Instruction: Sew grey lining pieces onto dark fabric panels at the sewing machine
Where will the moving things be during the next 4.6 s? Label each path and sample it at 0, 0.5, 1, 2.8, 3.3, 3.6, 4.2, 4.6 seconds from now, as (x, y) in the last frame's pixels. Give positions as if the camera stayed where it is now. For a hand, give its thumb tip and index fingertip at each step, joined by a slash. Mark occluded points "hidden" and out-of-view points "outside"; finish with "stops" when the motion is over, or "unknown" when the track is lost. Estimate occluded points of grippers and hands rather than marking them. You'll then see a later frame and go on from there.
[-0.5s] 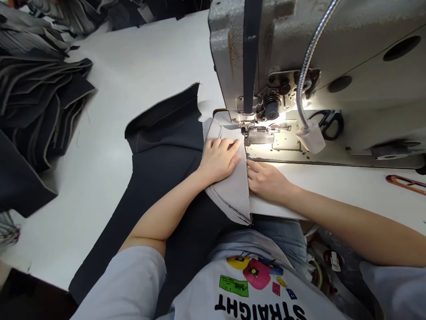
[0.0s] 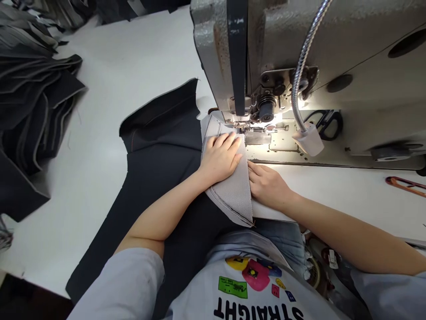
dark fabric panel: (150, 176) (152, 177) (151, 176) (225, 180) stops
short white plastic strip: hidden hidden hidden hidden hidden outside (232, 156) (249, 163)
right hand: (247, 177)/(241, 176) (247, 180)/(241, 177) (249, 180)/(243, 181) (376, 235)/(381, 236) outside outside (267, 173)/(270, 183) (259, 183)/(268, 193)

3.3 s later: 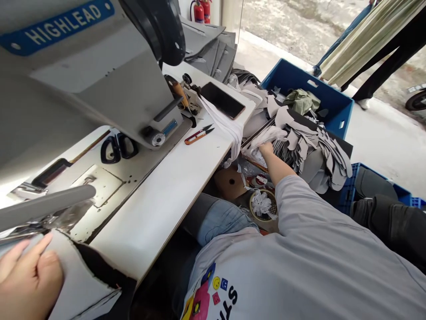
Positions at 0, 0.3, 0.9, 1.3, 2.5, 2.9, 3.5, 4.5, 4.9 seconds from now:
dark fabric panel: (110, 280) (110, 280) (110, 280) (110, 280) outside outside outside outside outside
small light grey lining piece: hidden hidden (80, 284) (71, 285) (46, 298) (48, 293) (0, 300) outside outside
short white plastic strip: hidden (264, 151) outside (72, 257) (75, 276) (84, 267) (68, 262) (50, 257) (51, 260)
right hand: (257, 142)/(260, 142) (262, 141)/(260, 142) (75, 256)/(104, 249) (95, 263)/(120, 253) (93, 276)/(75, 285) (93, 277)/(74, 285) (89, 288)/(54, 304) (77, 285)/(88, 280) (80, 279)/(101, 271)

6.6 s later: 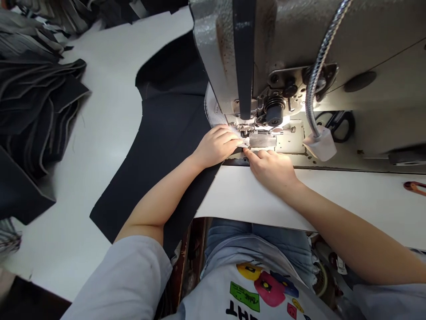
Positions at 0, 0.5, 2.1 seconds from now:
dark fabric panel: (166, 138) (162, 138) (157, 153)
small light grey lining piece: (216, 111) (217, 105) (220, 85)
left hand: (237, 143)/(242, 144) (240, 143)/(236, 147) (223, 113)/(221, 107)

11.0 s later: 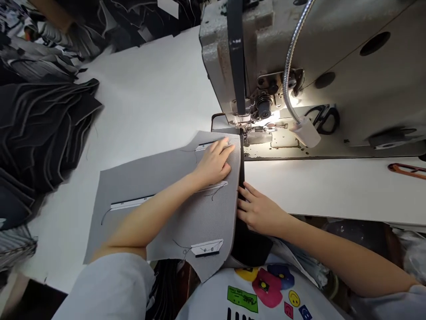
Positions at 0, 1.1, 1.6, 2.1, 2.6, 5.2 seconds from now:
large grey panel with white strips: (174, 200) (177, 189) (179, 188) (179, 187) (180, 186) hidden
black fabric piece: (250, 238) (247, 230) (249, 230) (250, 230) (251, 230) hidden
left hand: (226, 162)/(234, 147) (240, 152)/(243, 140) stops
right hand: (240, 218)/(232, 211) (242, 200)/(232, 193) (241, 200)/(231, 192) (241, 200)/(232, 191) (244, 200)/(234, 190) (401, 218)/(408, 217)

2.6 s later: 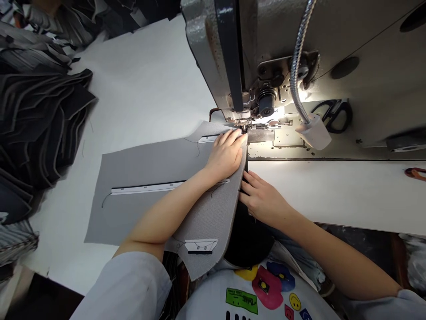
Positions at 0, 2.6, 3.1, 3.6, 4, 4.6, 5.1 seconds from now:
large grey panel with white strips: (174, 188) hidden hidden hidden (163, 208) (172, 192) (168, 237)
black fabric piece: (249, 236) hidden hidden hidden (255, 242) (263, 238) outside
long white plastic strip: hidden hidden hidden outside (282, 218) (287, 208) (283, 199)
right hand: (243, 203)/(232, 192) (410, 222)/(417, 221) outside (356, 311)/(359, 296) (277, 272)/(265, 261) (293, 230)/(274, 232) (280, 197)/(266, 181)

